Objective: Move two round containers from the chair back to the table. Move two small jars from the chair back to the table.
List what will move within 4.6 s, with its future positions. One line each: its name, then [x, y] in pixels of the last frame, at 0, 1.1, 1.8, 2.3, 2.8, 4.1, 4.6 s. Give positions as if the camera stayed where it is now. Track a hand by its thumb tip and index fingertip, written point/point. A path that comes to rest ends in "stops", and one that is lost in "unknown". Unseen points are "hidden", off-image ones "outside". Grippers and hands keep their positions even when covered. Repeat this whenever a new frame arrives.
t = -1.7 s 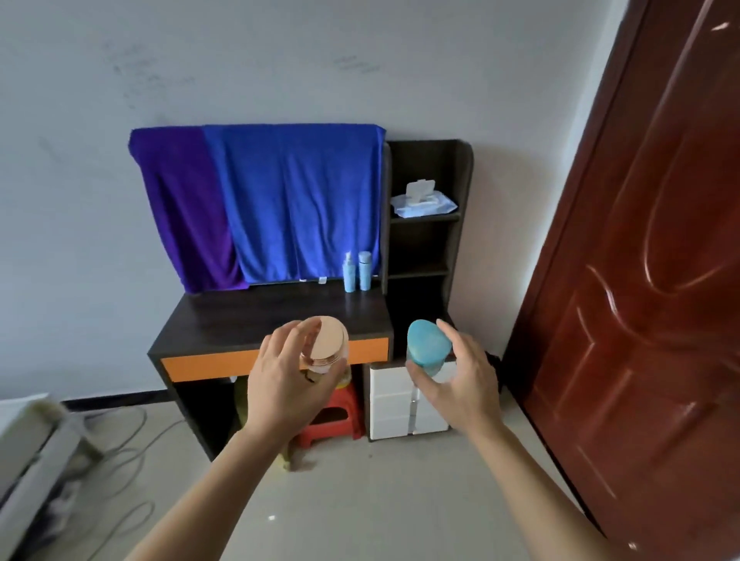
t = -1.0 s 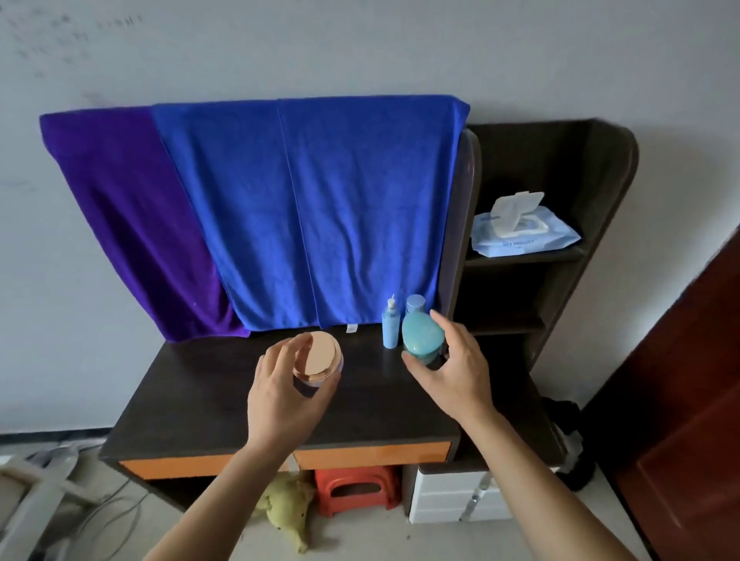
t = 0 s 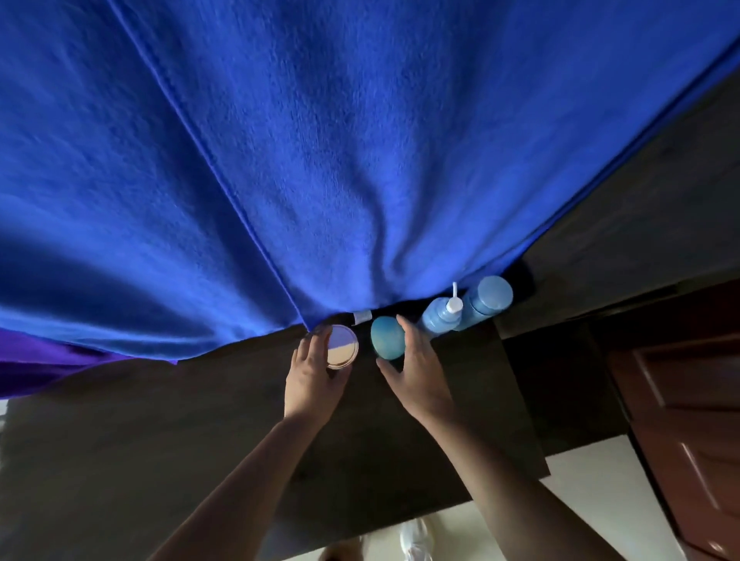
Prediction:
left hand: [348, 368]/[330, 329] outside unknown
right hand: [380, 359]/[399, 316] outside unknown

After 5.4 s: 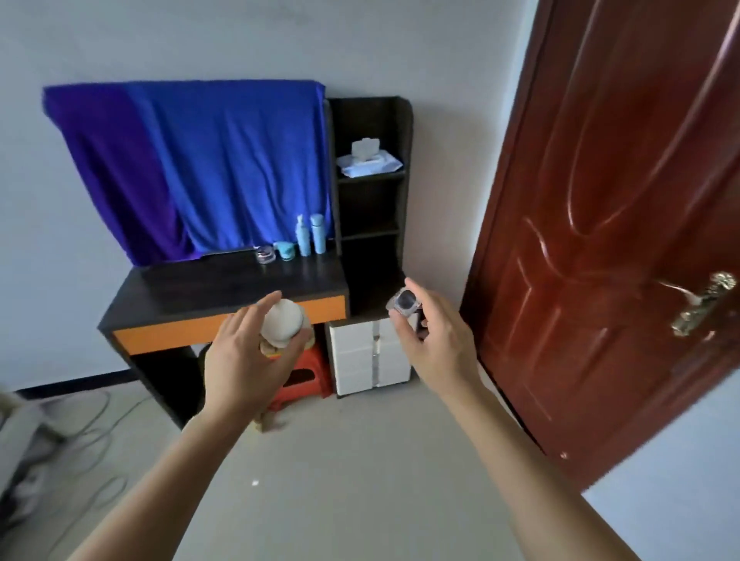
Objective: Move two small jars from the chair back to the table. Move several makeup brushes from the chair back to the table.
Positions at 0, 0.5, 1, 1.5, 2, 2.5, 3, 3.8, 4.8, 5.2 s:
small white jar: [283, 322] [204, 268] [194, 197] [195, 233] [220, 262] stops
small square glass jar: [404, 303] [285, 248] [250, 190] [240, 226] [242, 257] stops
left hand: [307, 333]/[279, 298] [220, 274]/[198, 251] [207, 199]/[190, 185] [201, 234]/[193, 226] [224, 262]/[220, 257] [213, 221]/[212, 211] [292, 206]/[304, 191] outside/[566, 524] outside outside
right hand: [396, 312]/[410, 283] [278, 254]/[287, 237] [246, 193]/[250, 183] [235, 230]/[239, 224] [240, 258]/[243, 255] [249, 216]/[254, 212] [315, 226]/[335, 215] outside unknown

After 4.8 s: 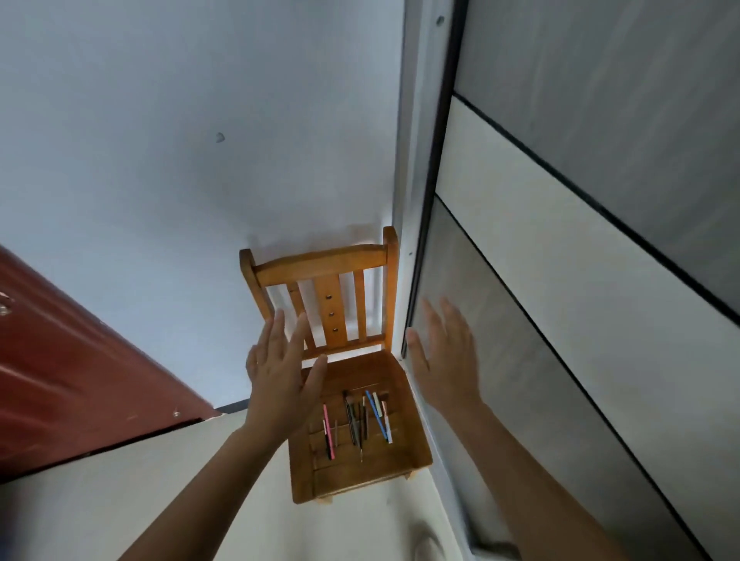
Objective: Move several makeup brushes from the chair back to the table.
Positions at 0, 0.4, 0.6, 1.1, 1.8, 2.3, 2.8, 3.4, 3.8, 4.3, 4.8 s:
pink pen and small black brush: [327, 431] [327, 431] [327, 431] [327, 420] [302, 381] outside hidden hidden hidden hidden hidden
white-handled blush brush and mint tube: [385, 419] [385, 419] [385, 419] [381, 402] [365, 367] [65, 346] hidden hidden hidden hidden hidden
left hand: [325, 354]/[305, 315] [340, 355]/[323, 335] [338, 392]/[323, 378] [331, 428]/[325, 430] [305, 387]/[303, 389] outside unknown
right hand: [412, 329]/[423, 299] [383, 330]/[391, 314] [376, 370]/[385, 358] [378, 400]/[385, 405] [360, 369]/[364, 379] [87, 350]/[109, 340] unknown

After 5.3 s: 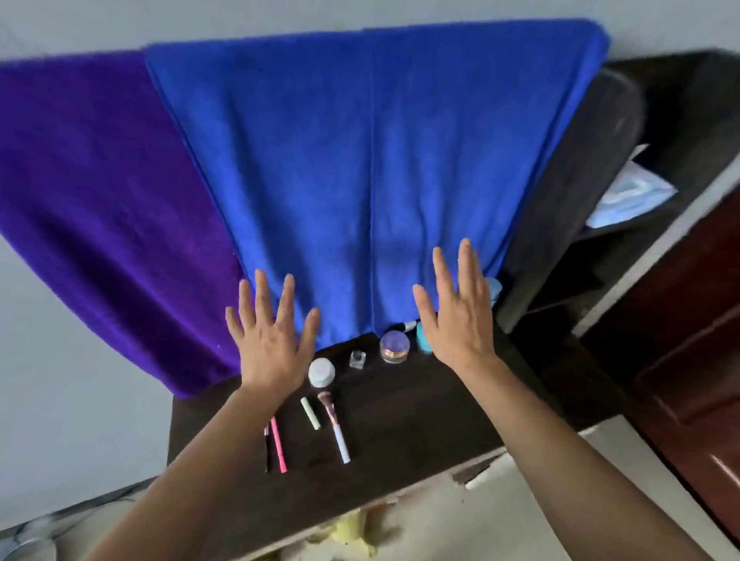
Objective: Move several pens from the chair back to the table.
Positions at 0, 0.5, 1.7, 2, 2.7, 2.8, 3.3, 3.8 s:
left hand: [314, 314]/[290, 282] outside unknown
right hand: [418, 287]/[441, 250] outside unknown

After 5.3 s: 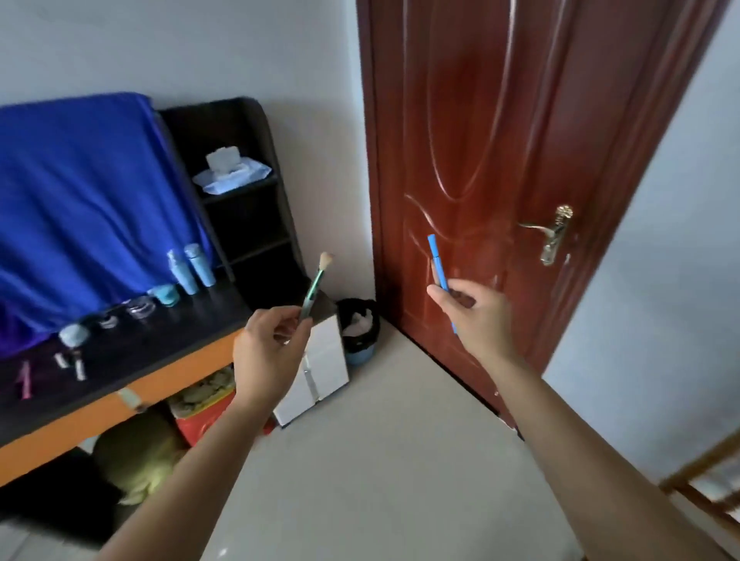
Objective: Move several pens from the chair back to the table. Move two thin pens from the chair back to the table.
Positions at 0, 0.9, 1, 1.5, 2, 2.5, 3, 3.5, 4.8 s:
green makeup brush: [311, 296] [92, 277] [90, 278] [89, 325] [104, 353] [107, 358] [107, 358] hidden hidden
blue pen and thin pink stick: [442, 281] [180, 257] [172, 259] [138, 298] [132, 341] [119, 354] [119, 354] hidden hidden
left hand: [308, 323]/[304, 314] [101, 286]/[98, 285] [98, 285]/[95, 283] [93, 326]/[91, 327] [104, 352]/[102, 355] [48, 295]/[38, 293] [114, 239]/[116, 230] [255, 275]/[276, 246] outside
right hand: [434, 288]/[436, 289] [170, 258]/[177, 262] [161, 257]/[169, 261] [127, 298]/[135, 300] [118, 340]/[127, 343] [110, 270]/[120, 260] [181, 242]/[196, 222] [286, 327]/[314, 308] outside

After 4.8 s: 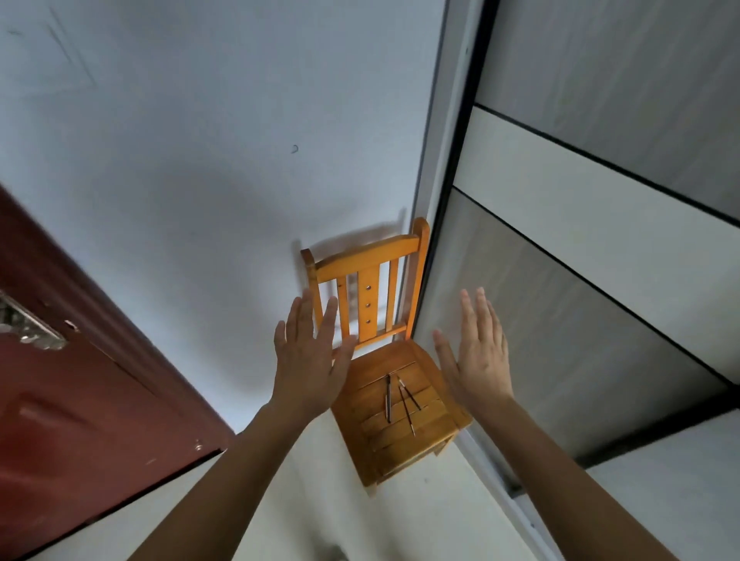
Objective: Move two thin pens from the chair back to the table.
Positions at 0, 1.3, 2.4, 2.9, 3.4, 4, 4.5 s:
thin black pen and short pinkish pencil: [387, 398] [386, 402] [362, 378] [311, 289] outside hidden hidden
pair of thin black makeup brushes: [408, 400] [406, 407] [408, 389] [381, 294] [210, 474] hidden hidden
left hand: [353, 336]/[332, 297] [391, 406]/[380, 405] [365, 384]/[366, 387] [322, 315]/[316, 316] outside unknown
right hand: [437, 327]/[465, 293] [402, 399]/[409, 394] [407, 376]/[404, 383] [382, 284]/[379, 286] [206, 501]/[198, 498] unknown

